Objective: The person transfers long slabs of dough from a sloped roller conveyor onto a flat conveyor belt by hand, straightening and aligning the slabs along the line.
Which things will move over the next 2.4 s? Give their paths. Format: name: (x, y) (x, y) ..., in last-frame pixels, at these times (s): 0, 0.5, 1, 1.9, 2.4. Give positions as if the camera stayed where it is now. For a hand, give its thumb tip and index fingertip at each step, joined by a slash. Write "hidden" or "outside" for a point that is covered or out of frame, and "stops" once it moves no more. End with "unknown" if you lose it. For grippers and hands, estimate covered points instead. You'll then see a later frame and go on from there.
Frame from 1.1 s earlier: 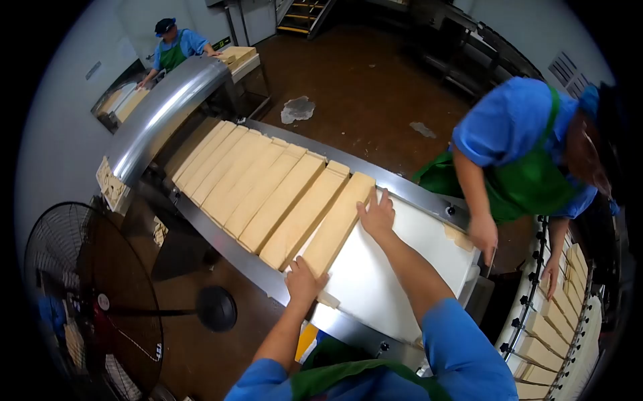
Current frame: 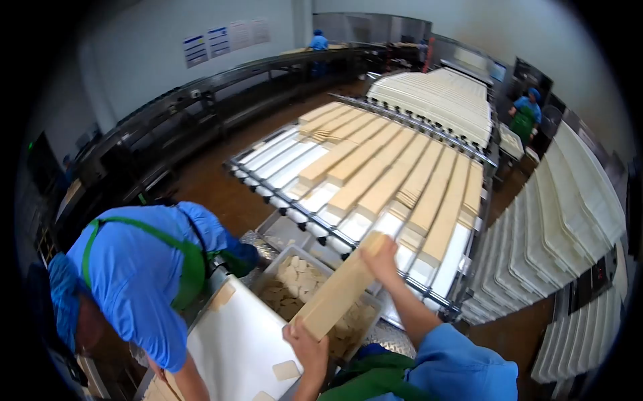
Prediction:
long beige dough slab: (341, 288) (456, 270) (461, 251) (464, 229) hidden
left hand: (323, 337)/(298, 320) (444, 323)/(448, 297) (451, 299)/(455, 278) (343, 306)/(330, 295) outside
right hand: (362, 251)/(384, 236) (457, 232)/(462, 235) (463, 217)/(465, 215) (408, 231)/(412, 217) (287, 321)/(278, 310)

